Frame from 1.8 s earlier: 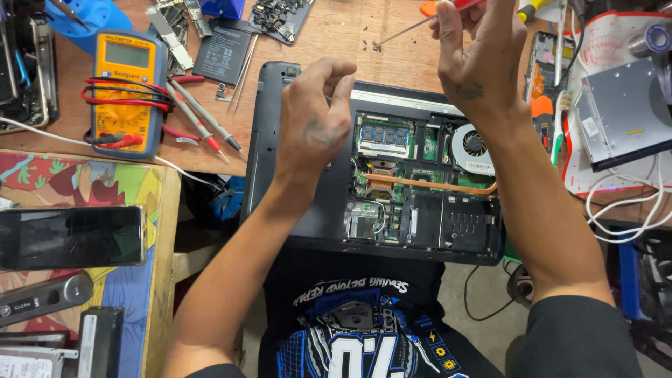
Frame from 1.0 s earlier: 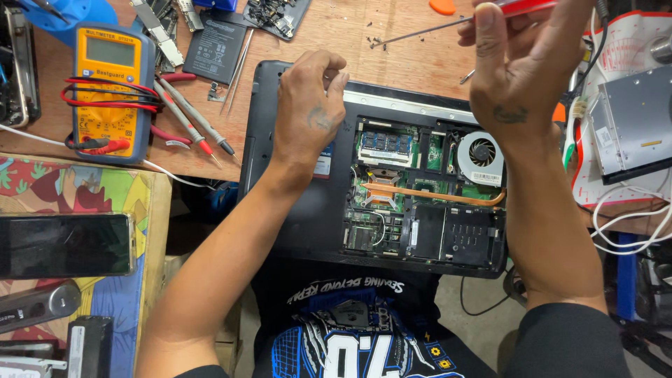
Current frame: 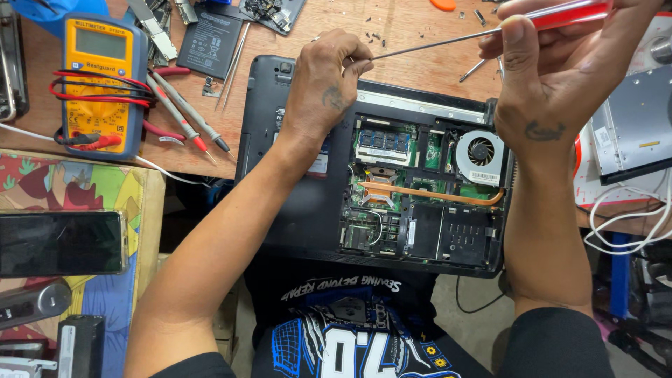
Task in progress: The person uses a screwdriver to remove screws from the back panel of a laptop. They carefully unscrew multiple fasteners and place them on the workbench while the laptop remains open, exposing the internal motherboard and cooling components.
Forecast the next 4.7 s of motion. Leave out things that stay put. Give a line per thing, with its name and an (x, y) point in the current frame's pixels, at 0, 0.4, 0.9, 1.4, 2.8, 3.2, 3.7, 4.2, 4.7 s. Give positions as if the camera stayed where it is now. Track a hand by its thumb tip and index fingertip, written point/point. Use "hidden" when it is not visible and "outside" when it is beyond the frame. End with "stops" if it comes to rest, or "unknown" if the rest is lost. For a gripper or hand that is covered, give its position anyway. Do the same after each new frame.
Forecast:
red-handled screwdriver: (500, 30) (491, 19) (483, 25) (487, 21) (605, 143) (615, 150) (629, 169) (658, 195) (667, 203)
tiny black screw: (371, 59) hidden hidden hidden (447, 108) (464, 106) (485, 118) (513, 132) (525, 136)
left hand: (368, 62)/(365, 60) (374, 66)/(369, 66) (374, 69)/(369, 69) (373, 75)/(371, 69) (334, 164)/(331, 148) (336, 179)/(336, 169) (339, 168)/(339, 157) (339, 156)/(338, 149) (343, 155)/(341, 150)
right hand: (517, 46)/outside (452, 28)/(463, 22) (441, 34)/(451, 36) (440, 38)/(452, 28) (537, 126)/(560, 125) (554, 129)/(572, 132) (573, 147)/(589, 150) (604, 170)/(621, 175) (614, 176)/(629, 182)

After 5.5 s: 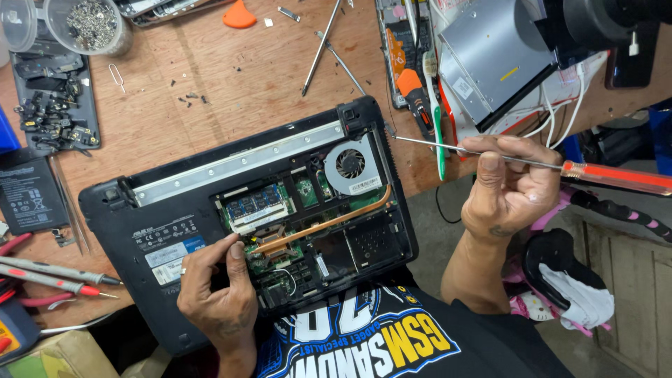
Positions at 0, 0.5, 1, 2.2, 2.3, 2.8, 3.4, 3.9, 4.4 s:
red-handled screwdriver: (544, 165) (573, 225) (563, 262) (485, 279) (477, 282) (435, 289) (430, 264) (419, 184) (228, 95)
tiny black screw: (397, 138) (422, 184) (414, 220) (333, 256) (330, 260) (300, 283) hidden hidden hidden
left hand: (237, 242)/(231, 236) (229, 256)/(225, 248) (225, 268)/(222, 260) (216, 277)/(214, 266) (208, 281)/(206, 269) (216, 289)/(210, 282) (293, 275)/(291, 267) (229, 236)/(230, 236) (199, 123)/(188, 125)
right hand: (488, 157)/(507, 148) (516, 212)/(536, 199) (507, 250)/(530, 233) (428, 277)/(451, 253) (421, 280)/(445, 256) (381, 289)/(401, 266) (378, 268)/(393, 249) (352, 188)/(363, 170) (171, 107)/(172, 94)

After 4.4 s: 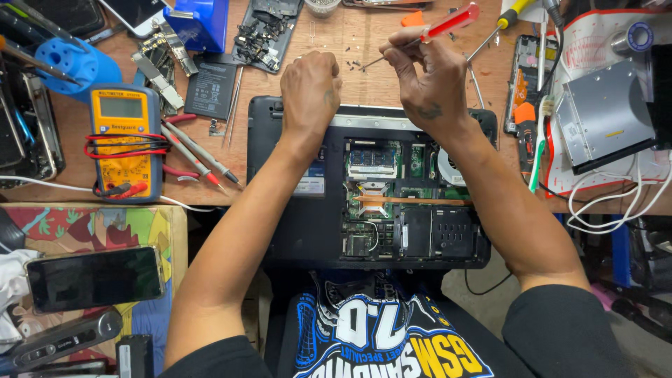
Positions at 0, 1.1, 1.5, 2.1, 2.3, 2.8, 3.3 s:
red-handled screwdriver: (422, 39) (429, 35) (444, 45) (475, 61) (481, 71) (482, 124) (484, 195)
left hand: (340, 79)/(332, 77) (353, 74)/(344, 57) (365, 73)/(355, 68) (374, 85)/(369, 79) (375, 95)/(371, 91) (372, 144)/(367, 139) (362, 194)/(358, 192)
right hand: (377, 33)/(383, 25) (377, 30)/(384, 18) (388, 38)/(397, 23) (410, 48)/(423, 38) (416, 66)/(430, 53) (416, 134)/(429, 124) (411, 197)/(426, 182)

